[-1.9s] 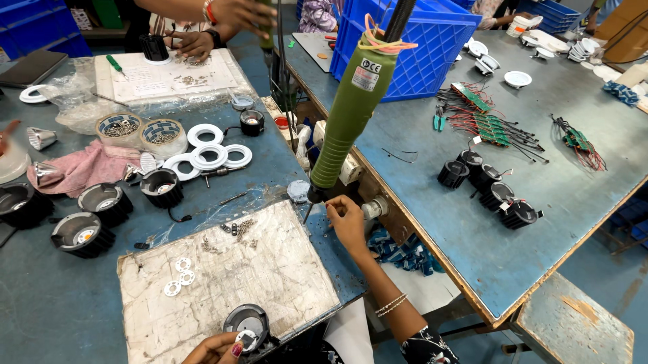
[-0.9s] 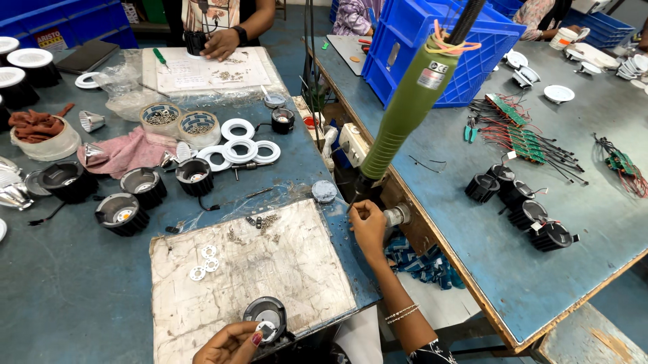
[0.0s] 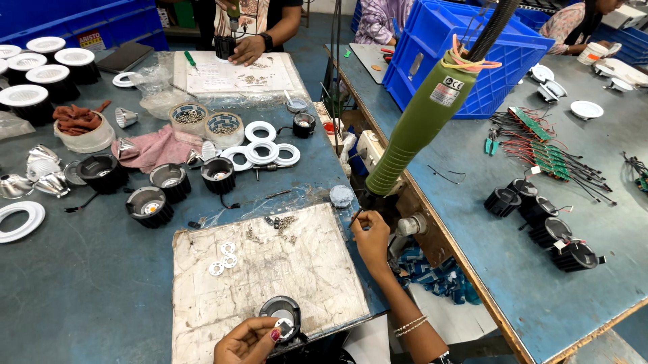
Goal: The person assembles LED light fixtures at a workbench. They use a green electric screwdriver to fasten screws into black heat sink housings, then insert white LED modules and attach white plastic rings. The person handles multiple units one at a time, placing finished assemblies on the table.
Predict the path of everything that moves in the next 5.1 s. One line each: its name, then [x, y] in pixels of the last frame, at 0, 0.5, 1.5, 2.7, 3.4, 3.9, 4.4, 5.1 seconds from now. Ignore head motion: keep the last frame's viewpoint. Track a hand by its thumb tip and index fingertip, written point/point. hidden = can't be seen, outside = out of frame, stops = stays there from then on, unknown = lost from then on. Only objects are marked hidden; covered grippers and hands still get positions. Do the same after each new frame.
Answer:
right hand: [353, 218]/[354, 219] [355, 218]/[355, 216] [361, 214]/[362, 212] [353, 197]/[353, 199] [356, 190]/[352, 190] [360, 192]/[356, 183] [358, 198]/[356, 189] [363, 192]/[361, 190]

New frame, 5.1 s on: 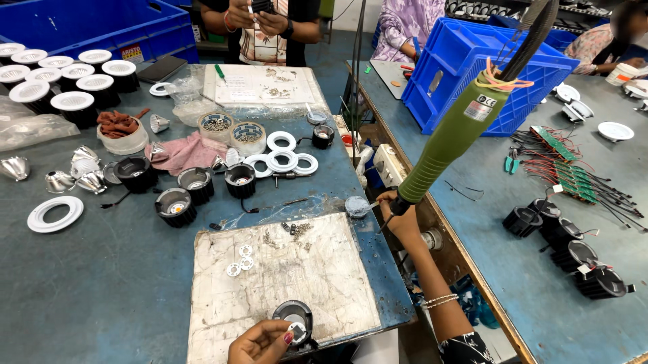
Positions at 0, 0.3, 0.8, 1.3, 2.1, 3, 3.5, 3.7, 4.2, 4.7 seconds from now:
white round LED module: [297, 332] [297, 332] [298, 332] [297, 331] [299, 330] [299, 332] [297, 329] [296, 324] [301, 318] [299, 317]
white plastic paste applicator strip: [374, 205] [375, 207] [377, 212] [376, 211] [375, 209] [383, 222] [385, 224] [408, 249] [327, 322] [325, 328]
left hand: [287, 336]/[288, 327] [287, 336]/[289, 327] [288, 335]/[290, 326] [287, 335]/[289, 326] [288, 338]/[291, 327] [288, 338]/[290, 328] [286, 335]/[291, 325] [285, 331]/[290, 320] [292, 326]/[289, 301] [290, 325]/[288, 300]
right hand: [381, 201]/[380, 200] [380, 205]/[378, 204] [385, 209]/[385, 212] [374, 210]/[375, 205] [381, 209]/[379, 207] [390, 218]/[387, 223] [399, 229]/[396, 229] [420, 259]/[416, 253] [343, 334]/[341, 325] [328, 340]/[330, 331]

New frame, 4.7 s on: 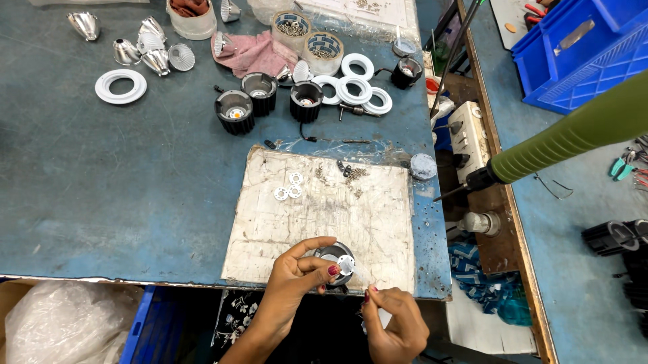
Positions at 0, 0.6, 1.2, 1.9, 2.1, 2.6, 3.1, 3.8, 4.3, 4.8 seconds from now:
right hand: [367, 295]/[373, 289] [359, 299]/[360, 293] [380, 291]/[382, 283] [371, 297]/[372, 289] [379, 289]/[383, 284] [363, 301]/[365, 294] [369, 292]/[373, 286] [381, 288]/[384, 281] [368, 288]/[372, 283] [372, 291]/[375, 284]

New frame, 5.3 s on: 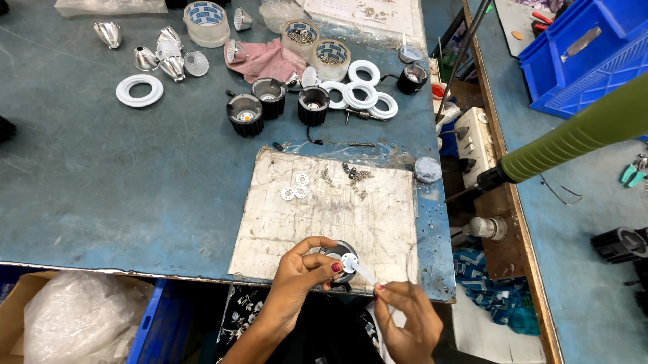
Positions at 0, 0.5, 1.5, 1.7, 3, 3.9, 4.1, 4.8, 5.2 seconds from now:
white plastic paste applicator strip: [370, 277] [361, 286] [436, 182] hidden hidden hidden hidden hidden hidden
left hand: [338, 267]/[336, 247] [338, 267]/[336, 247] [335, 265]/[333, 246] [335, 264]/[333, 244] [330, 275]/[331, 260] [331, 271]/[328, 258] [332, 267]/[328, 256] [335, 267]/[331, 257] [345, 290]/[328, 221]
right hand: [378, 296]/[382, 290] [371, 303]/[375, 296] [443, 187]/[446, 181] [468, 209]/[472, 199] [358, 270]/[349, 258] [355, 270]/[354, 259] [355, 267]/[352, 259] [356, 263]/[352, 257] [366, 262]/[362, 259]

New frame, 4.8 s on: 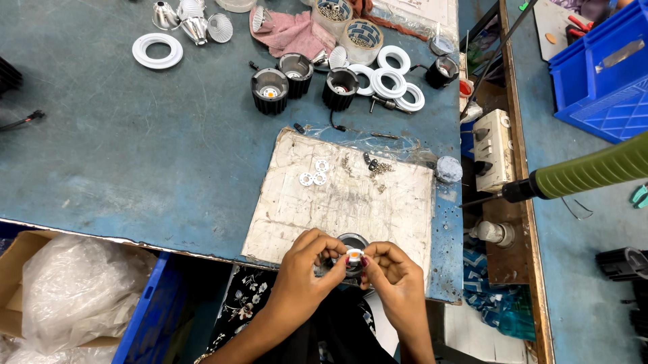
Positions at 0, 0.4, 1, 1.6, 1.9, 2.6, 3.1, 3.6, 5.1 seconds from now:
black heat sink housing: [350, 253] [351, 257] [357, 270] [359, 281] [350, 296] [357, 268] [356, 266] [358, 266] [362, 268]
white round LED module: [354, 256] [365, 257] [362, 268] [362, 281] [356, 297] [355, 267] stops
left hand: [347, 264]/[343, 252] [352, 286]/[343, 214] [355, 292]/[350, 238] [368, 307]/[344, 257] [362, 324]/[341, 267] [362, 291]/[340, 255] [360, 291]/[342, 254] [362, 291]/[345, 255] [346, 276]/[377, 268]
right hand: [366, 260]/[362, 253] [376, 260]/[372, 256] [373, 275]/[374, 267] [371, 287]/[375, 276] [364, 300]/[367, 291] [361, 269]/[365, 262] [358, 264]/[364, 262] [361, 261]/[364, 259] [369, 288]/[363, 245]

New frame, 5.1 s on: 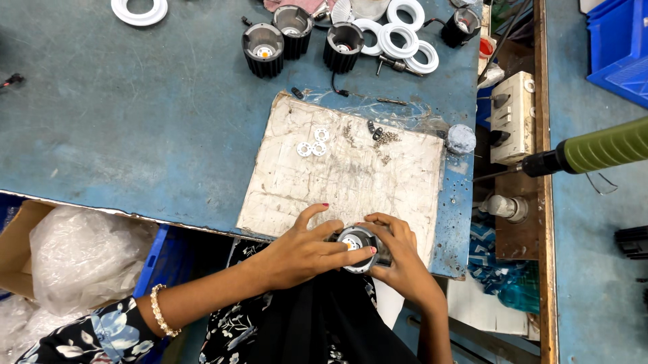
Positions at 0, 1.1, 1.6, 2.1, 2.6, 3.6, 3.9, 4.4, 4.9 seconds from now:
left hand: [340, 257]/[373, 251] [343, 258]/[381, 256] [340, 260]/[371, 249] [342, 257]/[382, 253] [342, 254]/[378, 250] [343, 256]/[378, 239] [344, 255]/[378, 236] [342, 256]/[373, 234] [342, 254]/[371, 245]
right hand: [364, 270]/[361, 225] [368, 269]/[363, 228] [364, 271]/[364, 228] [369, 271]/[365, 224] [366, 272]/[365, 225] [347, 270]/[355, 239] [347, 269]/[356, 236] [347, 267]/[357, 233] [344, 268]/[357, 240]

